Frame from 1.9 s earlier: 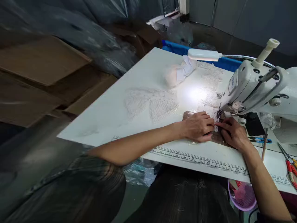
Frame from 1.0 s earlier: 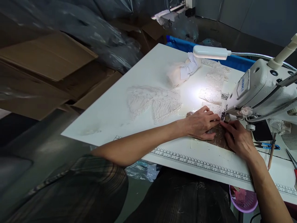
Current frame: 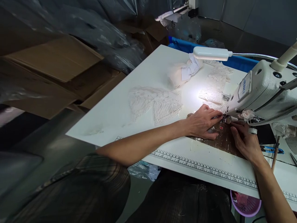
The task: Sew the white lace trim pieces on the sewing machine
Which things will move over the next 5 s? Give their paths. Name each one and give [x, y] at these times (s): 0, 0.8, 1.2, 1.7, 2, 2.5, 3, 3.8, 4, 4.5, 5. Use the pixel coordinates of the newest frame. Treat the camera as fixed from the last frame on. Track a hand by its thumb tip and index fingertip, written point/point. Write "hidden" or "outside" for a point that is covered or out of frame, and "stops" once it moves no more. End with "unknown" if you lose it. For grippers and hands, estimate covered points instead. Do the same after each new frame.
white lace trim piece: [213, 101] [219, 97] [214, 100] stops
white lace trim piece: hidden hidden hidden [153, 102] [154, 107] [204, 171] [216, 135] [207, 134] [207, 137] [207, 133] [208, 134]
left hand: [218, 133]/[223, 119] [223, 96]/[223, 87] [185, 108]/[178, 100] [174, 103]/[167, 107] [169, 96]/[165, 105] [213, 150]/[209, 130] [202, 121]/[208, 113] [208, 132]/[209, 119] stops
right hand: [232, 127]/[230, 124] [231, 129]/[228, 124] [231, 130]/[230, 125] [230, 130]/[230, 125] [228, 134]/[226, 127] [199, 181]/[206, 182] unknown

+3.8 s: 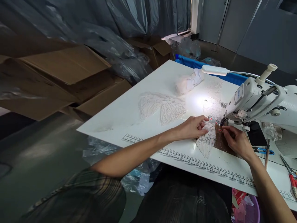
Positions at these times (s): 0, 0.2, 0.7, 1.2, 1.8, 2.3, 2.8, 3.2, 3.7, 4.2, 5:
white lace trim piece: [208, 135] [207, 137] [207, 135] [208, 135] [208, 135] [207, 136] [209, 136] [209, 136] [212, 131] [213, 130] [214, 125]
left hand: [209, 132]/[209, 122] [209, 131]/[209, 121] [207, 131]/[208, 121] [208, 133]/[208, 122] [209, 133]/[207, 121] [207, 132]/[207, 121] [211, 129]/[212, 127] [213, 136]/[213, 129] [216, 131]/[219, 126] [217, 132]/[220, 126] [217, 134]/[217, 131]
right hand: [221, 130]/[218, 130] [219, 137]/[213, 131] [220, 137]/[215, 128] [222, 137]/[216, 129] [221, 142]/[213, 136] [220, 143]/[212, 138] [220, 143]/[211, 137] [220, 143]/[211, 137] [222, 139]/[216, 132] stops

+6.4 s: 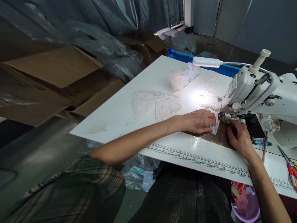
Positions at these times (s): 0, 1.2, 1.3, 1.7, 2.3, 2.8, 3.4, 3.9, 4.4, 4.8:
white lace trim piece: [213, 112] [210, 112] [210, 112] [212, 113] [212, 113] [212, 111] [210, 106] [209, 102] [209, 99] [208, 98]
left hand: [212, 128]/[213, 125] [216, 128]/[215, 127] [216, 129]/[215, 128] [216, 123]/[215, 125] [214, 131]/[211, 132] [212, 135]/[210, 135] [212, 134]/[213, 129] [212, 132]/[215, 125] [213, 132]/[216, 122] [214, 132]/[217, 119]
right hand: [228, 128]/[226, 122] [216, 130]/[215, 130] [219, 128]/[216, 128] [220, 132]/[213, 126] [222, 131]/[216, 124] [221, 132]/[214, 127] [221, 128]/[215, 121] [222, 129]/[216, 123] [224, 128]/[220, 121] [230, 119]/[225, 125]

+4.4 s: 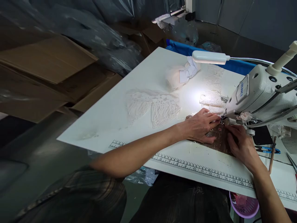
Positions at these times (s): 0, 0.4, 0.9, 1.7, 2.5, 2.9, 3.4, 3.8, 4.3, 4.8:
white lace trim piece: hidden hidden hidden hidden [158, 109] [222, 152] [222, 147] [229, 155] [221, 137] [217, 139]
left hand: [216, 137]/[219, 125] [216, 137]/[221, 122] [217, 131]/[224, 112] [186, 93]/[188, 84] [163, 102]/[160, 109] [224, 147]/[221, 144] [205, 139]/[218, 133] [212, 148]/[233, 136] [208, 129]/[211, 123] [211, 139]/[211, 130]
right hand: [229, 134]/[223, 125] [235, 124]/[229, 129] [231, 130]/[228, 125] [231, 130]/[227, 124] [230, 131]/[228, 125] [227, 139]/[217, 136] [235, 136]/[226, 129] [234, 150]/[223, 142] [233, 128]/[237, 133] [220, 137]/[223, 132]

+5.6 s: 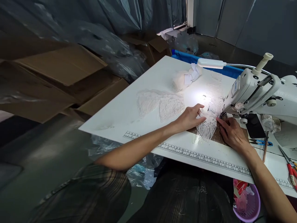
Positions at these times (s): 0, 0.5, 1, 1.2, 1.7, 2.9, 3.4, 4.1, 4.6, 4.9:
left hand: [204, 117]/[204, 108] [204, 117]/[205, 109] [204, 119]/[204, 111] [204, 118]/[204, 110] [204, 119]/[203, 110] [203, 118]/[203, 109] [213, 126]/[214, 124] [216, 124]/[218, 121] stops
right hand: [220, 127]/[215, 118] [221, 127]/[217, 119] [220, 129]/[214, 122] [222, 129]/[216, 122] [221, 129]/[214, 122] [220, 133]/[211, 128] [220, 133]/[211, 128] [222, 133]/[214, 128] stops

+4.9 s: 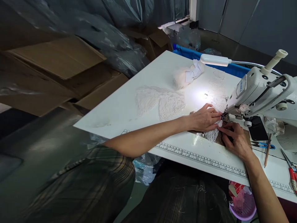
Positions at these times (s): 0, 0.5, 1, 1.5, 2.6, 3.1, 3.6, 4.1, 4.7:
white lace trim piece: [213, 125] [215, 122] [215, 118] [216, 115] stops
left hand: [217, 125]/[221, 122] [217, 127]/[217, 128] [216, 125]/[217, 123] [218, 122]/[219, 117] [219, 127]/[216, 127] [219, 124]/[218, 125] [213, 136]/[215, 133] [211, 138]/[213, 134] [217, 128]/[215, 130]
right hand: [223, 133]/[215, 128] [224, 133]/[215, 129] [224, 132]/[217, 125] [223, 129]/[219, 121] [230, 129]/[227, 122] [222, 136]/[215, 132] [222, 138]/[214, 134] [229, 130]/[225, 121] [229, 130]/[223, 124]

